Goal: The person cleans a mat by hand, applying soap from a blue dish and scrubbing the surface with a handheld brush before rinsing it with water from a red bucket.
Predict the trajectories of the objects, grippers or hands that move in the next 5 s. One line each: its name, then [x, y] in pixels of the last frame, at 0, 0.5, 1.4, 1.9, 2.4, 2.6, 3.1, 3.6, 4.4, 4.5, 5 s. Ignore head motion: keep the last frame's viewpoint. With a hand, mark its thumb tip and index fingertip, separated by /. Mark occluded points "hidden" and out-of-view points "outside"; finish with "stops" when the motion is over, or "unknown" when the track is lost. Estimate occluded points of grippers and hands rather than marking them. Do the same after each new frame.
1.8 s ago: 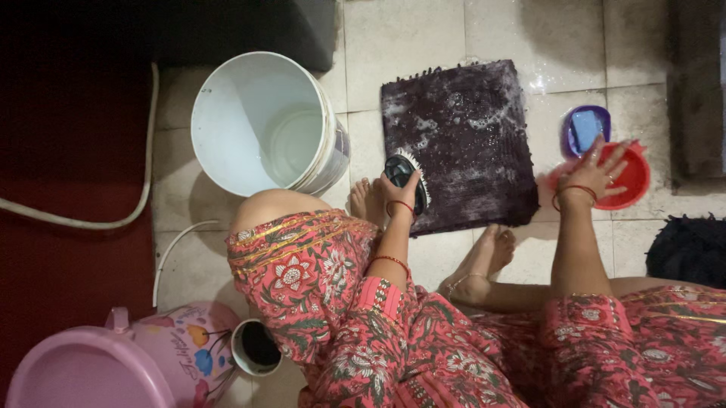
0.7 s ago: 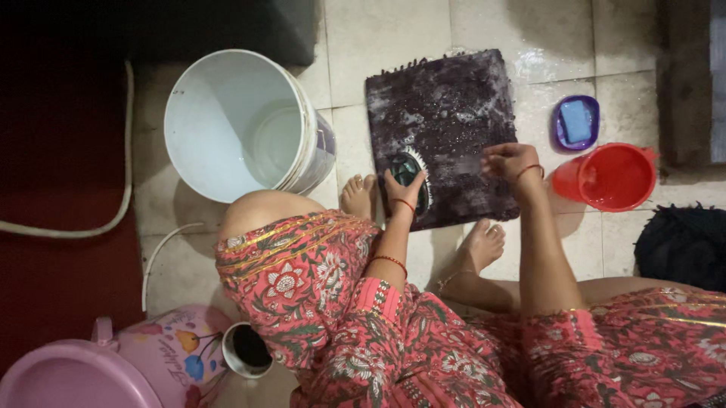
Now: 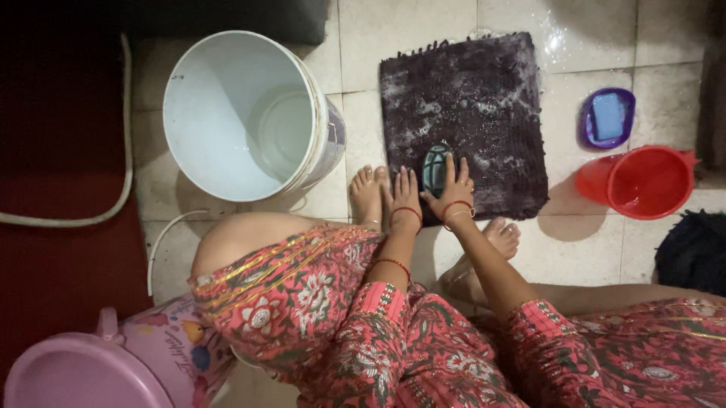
dark scrub brush with yellow and white bristles: [437, 171] [438, 167] [439, 166] [441, 166] [441, 167] [441, 165] [440, 166] [475, 166] [442, 177] [465, 171] [502, 164]
right hand: [422, 195]/[451, 155] [422, 192]/[450, 149] [423, 191]/[449, 149] [426, 192]/[450, 149] [425, 191]/[450, 149] [425, 190]/[451, 147] [427, 193]/[449, 148] [465, 192]/[490, 154] [435, 193]/[453, 161] [457, 190]/[478, 158] [482, 178]/[516, 155]

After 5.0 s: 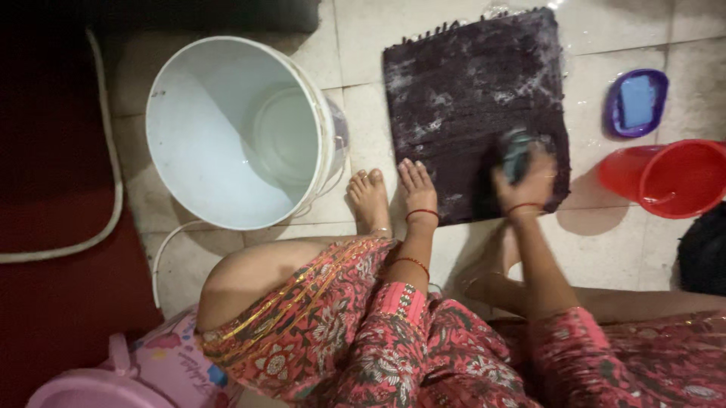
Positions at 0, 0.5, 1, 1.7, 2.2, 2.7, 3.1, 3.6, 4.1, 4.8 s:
dark scrub brush with yellow and white bristles: [517, 156] [564, 156] [500, 162] [439, 190] [573, 187] [470, 203] [539, 193] [580, 190] [534, 184] [532, 189]
left hand: [422, 182]/[416, 162] [422, 181]/[417, 161] [421, 180]/[417, 161] [421, 195]/[414, 169] [414, 197]/[406, 174] [417, 198]/[399, 193] [427, 216]/[421, 202] [425, 201]/[415, 185] [425, 208]/[419, 195] [435, 243]/[424, 226]
right hand: [494, 173]/[532, 146] [540, 169]/[586, 146] [482, 177]/[515, 146] [429, 207]/[456, 169] [547, 190]/[605, 171] [461, 219]/[475, 177] [518, 202]/[561, 166] [547, 195]/[599, 170] [511, 200]/[551, 159] [513, 214]/[542, 168]

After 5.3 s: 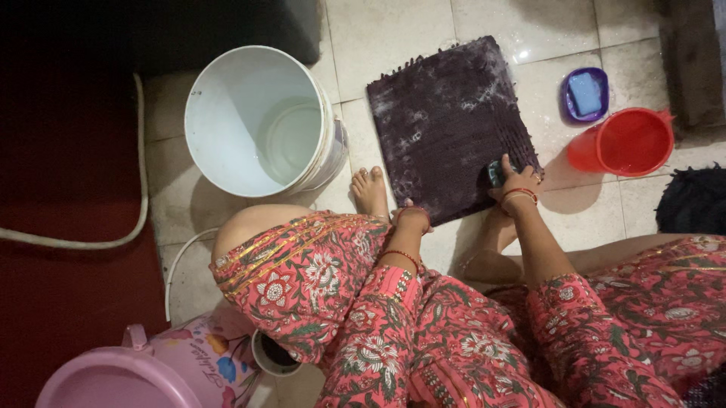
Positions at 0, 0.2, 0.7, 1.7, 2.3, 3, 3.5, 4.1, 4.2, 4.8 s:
dark scrub brush with yellow and white bristles: [500, 173] [500, 173] [499, 175] [499, 174] [435, 154] [509, 121] [464, 128] [445, 144] [496, 126] [422, 136]
left hand: [435, 231]/[411, 204] [435, 231]/[413, 212] [434, 233]/[418, 213] [424, 203]/[419, 204] [427, 173]/[410, 140] [442, 196]/[406, 145] stops
right hand: [489, 195]/[505, 154] [489, 194]/[505, 153] [488, 197]/[505, 156] [487, 195]/[505, 154] [429, 168]/[447, 130] [491, 130]/[523, 100] [456, 145]/[474, 107] [439, 160]/[454, 123] [483, 140]/[510, 109] [414, 154]/[427, 118]

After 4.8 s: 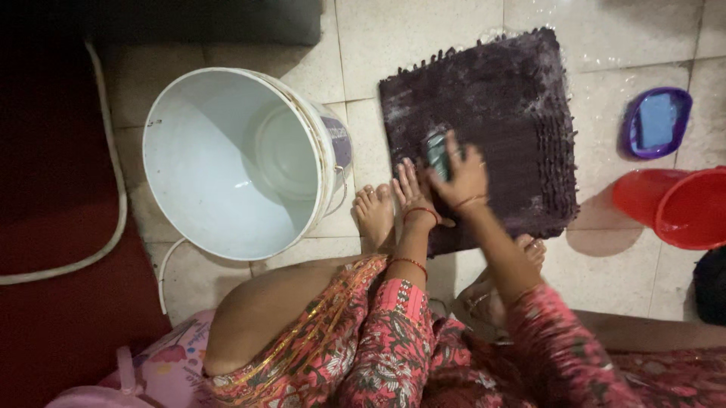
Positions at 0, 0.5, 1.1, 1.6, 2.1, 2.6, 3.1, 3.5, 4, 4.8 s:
dark scrub brush with yellow and white bristles: [439, 156] [514, 144] [521, 149] [441, 149] [582, 103] [500, 115] [430, 154] [605, 101] [555, 117] [552, 98]
left hand: [450, 225]/[419, 163] [453, 225]/[417, 161] [455, 213]/[412, 157] [446, 204]/[405, 145] [449, 209]/[403, 146] [449, 208]/[403, 146] [449, 202]/[402, 146] [449, 209]/[403, 147] stops
right hand: [427, 176]/[448, 134] [496, 157]/[536, 121] [503, 163]/[545, 127] [429, 165]/[456, 121] [552, 115]/[602, 76] [490, 133]/[507, 90] [418, 173]/[427, 130] [574, 111]/[634, 76] [531, 132]/[567, 84] [521, 114]/[562, 72]

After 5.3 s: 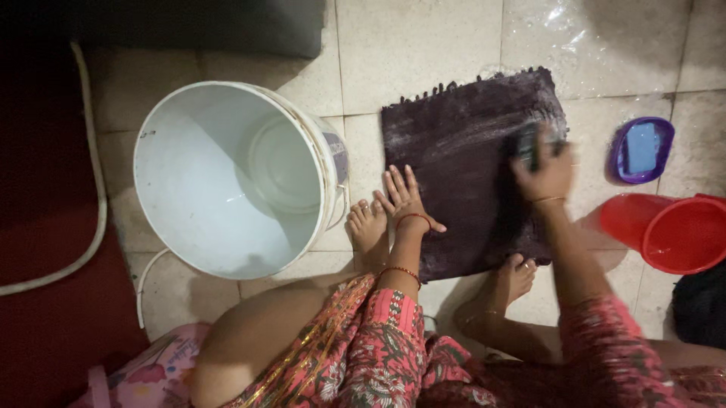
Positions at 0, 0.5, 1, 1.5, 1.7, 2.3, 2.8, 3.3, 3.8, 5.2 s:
dark scrub brush with yellow and white bristles: [532, 148] [451, 155] [574, 105] [467, 137] [575, 103] [535, 142] [507, 153] [515, 151] [501, 223] [555, 291]
left hand: [444, 230]/[403, 165] [447, 229]/[405, 165] [448, 230]/[406, 166] [446, 229]/[405, 165] [447, 230]/[406, 165] [446, 229]/[405, 163] [449, 228]/[408, 163] [448, 226]/[411, 170] [463, 258]/[447, 233] [470, 247]/[460, 223]
right hand: [513, 163]/[543, 119] [437, 174]/[456, 132] [542, 119]/[590, 78] [465, 160]/[471, 115] [545, 120]/[589, 76] [514, 156]/[552, 115] [487, 166]/[521, 128] [492, 166]/[527, 126] [483, 243]/[508, 201] [606, 301]/[542, 254]

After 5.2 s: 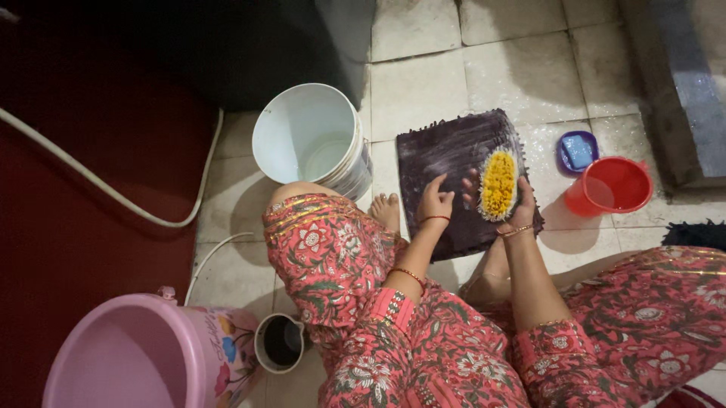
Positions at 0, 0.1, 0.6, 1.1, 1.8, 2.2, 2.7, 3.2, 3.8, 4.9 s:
dark scrub brush with yellow and white bristles: [498, 185] [496, 186] [493, 189] [483, 193] [489, 202] [492, 204] [481, 194] [474, 189] [466, 187] [472, 193]
left hand: [453, 194]/[444, 177] [457, 192]/[452, 176] [463, 191]/[462, 189] [466, 199]/[462, 198] [460, 213]/[456, 211] [459, 222]/[453, 217] [472, 201]/[457, 194] [466, 194]/[461, 192] [454, 193]/[441, 186] [462, 197]/[451, 187]
right hand: [523, 176]/[486, 164] [520, 178]/[486, 165] [514, 181]/[497, 176] [502, 184]/[487, 182] [505, 190]/[490, 193] [509, 190]/[495, 190] [499, 182]/[485, 179] [493, 177]/[494, 169] [476, 181]/[479, 173] [486, 175]/[487, 171]

